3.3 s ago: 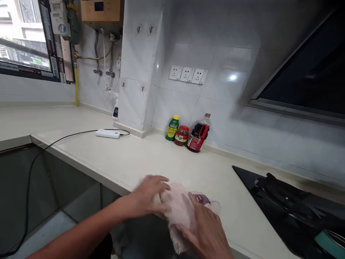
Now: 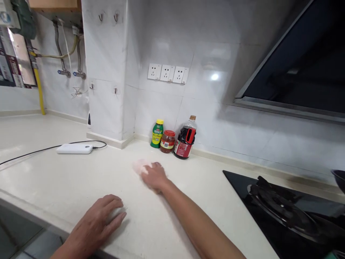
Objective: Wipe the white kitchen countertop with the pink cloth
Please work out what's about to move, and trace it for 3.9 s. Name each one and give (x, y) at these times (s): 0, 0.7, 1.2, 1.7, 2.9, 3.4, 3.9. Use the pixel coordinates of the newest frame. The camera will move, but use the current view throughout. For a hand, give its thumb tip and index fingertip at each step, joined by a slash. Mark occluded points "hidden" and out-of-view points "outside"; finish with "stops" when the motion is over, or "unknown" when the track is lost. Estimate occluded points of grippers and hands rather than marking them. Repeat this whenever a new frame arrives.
pink cloth: (146, 171) (209, 194) (157, 209) (238, 226) (123, 250) outside hidden
left hand: (121, 214)/(123, 208) (122, 211)/(121, 210) (120, 209)/(119, 210) (119, 206)/(119, 207) (115, 198)/(117, 203) (118, 202)/(118, 204) (120, 206)/(121, 205)
right hand: (143, 177)/(147, 169) (201, 193)/(207, 186) (158, 216)/(154, 203) (238, 236)/(232, 222) outside/(121, 246) outside unknown

